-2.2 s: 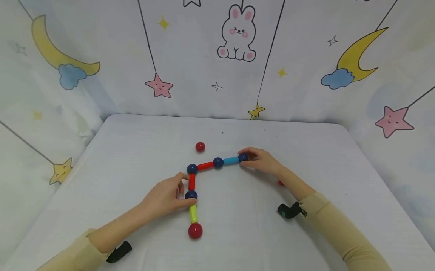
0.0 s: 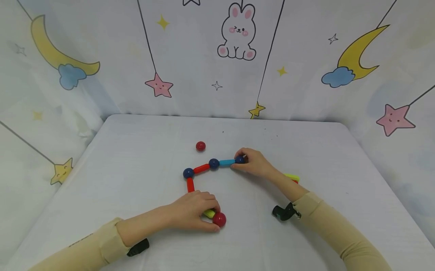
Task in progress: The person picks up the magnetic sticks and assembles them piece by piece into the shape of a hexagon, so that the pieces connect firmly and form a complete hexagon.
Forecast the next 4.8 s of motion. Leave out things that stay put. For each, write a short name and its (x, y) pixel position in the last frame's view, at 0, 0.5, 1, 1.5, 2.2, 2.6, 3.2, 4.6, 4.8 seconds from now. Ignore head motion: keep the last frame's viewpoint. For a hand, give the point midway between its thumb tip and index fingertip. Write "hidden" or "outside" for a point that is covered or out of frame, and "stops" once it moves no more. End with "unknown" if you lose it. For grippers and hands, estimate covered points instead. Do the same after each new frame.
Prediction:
chain of magnetic sticks and balls: (188, 174) (187, 175) (187, 174) (190, 188) (191, 189) (191, 190) (188, 192) (177, 201) (176, 202)
yellow-green magnetic stick: (292, 177) (292, 177) (292, 177) (289, 175) (284, 172) (259, 167) (246, 164) (232, 164) (231, 165)
left hand: (220, 223) (221, 222) (230, 197) (239, 161) (238, 162) (238, 162) (235, 163) (227, 166) (226, 166)
right hand: (235, 163) (234, 163) (235, 164) (260, 165) (282, 173) (255, 168) (243, 165) (213, 145) (205, 144)

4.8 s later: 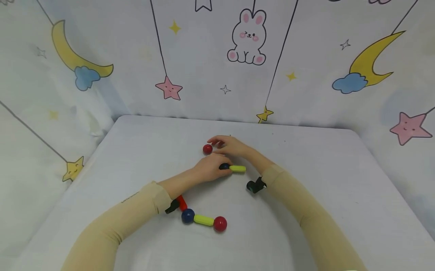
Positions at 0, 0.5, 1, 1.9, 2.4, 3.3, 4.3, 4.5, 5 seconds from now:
chain of magnetic sticks and balls: (182, 203) (182, 203) (182, 203) (184, 205) (184, 206) (184, 206) (188, 212) (187, 179) (177, 189)
red magnetic ball: (207, 149) (224, 151) (252, 166) (252, 169) stops
red magnetic stick: (296, 189) (296, 189) (296, 189) hidden hidden (288, 183) (267, 174) stops
left hand: (233, 169) (233, 170) (233, 170) (239, 169) (250, 171) (250, 171) (252, 172) (251, 189) (228, 228)
right hand: (212, 147) (224, 151) (252, 167) (252, 170) (254, 171) (282, 184) (262, 176) stops

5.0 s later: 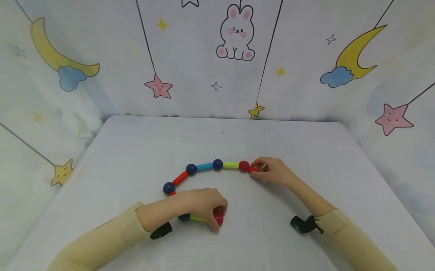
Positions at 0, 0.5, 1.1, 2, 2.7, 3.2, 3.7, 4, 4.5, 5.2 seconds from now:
chain of magnetic sticks and balls: (169, 188) (177, 194) (179, 194) (179, 192) (181, 193) (191, 184) (194, 181) (194, 182) (202, 175) (201, 175)
yellow-green magnetic stick: (231, 165) (231, 164) (233, 167) (234, 175) (236, 175) (242, 170) (244, 168) (244, 169) (247, 167) (247, 166)
red magnetic ball: (244, 166) (244, 168) (245, 173) (247, 183) (248, 180) (251, 175) stops
red magnetic stick: (255, 170) (251, 181) (246, 187) (241, 197) (242, 196) (247, 193) (249, 192) stops
left hand: (222, 224) (239, 216) (236, 214) (232, 198) (205, 172) (212, 166) (212, 161) (199, 176) (207, 175) (209, 175)
right hand: (254, 172) (247, 170) (247, 187) (244, 196) (239, 180) (244, 177) (246, 175) (247, 176) (251, 175) (245, 173)

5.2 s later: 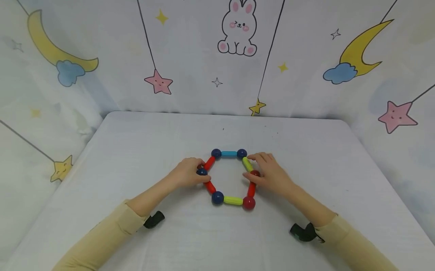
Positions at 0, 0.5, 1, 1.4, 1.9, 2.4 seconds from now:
left hand: (209, 173) (221, 203) (219, 203) (220, 203) (214, 176) (213, 175)
right hand: (246, 171) (247, 207) (245, 204) (246, 203) (254, 169) (252, 170)

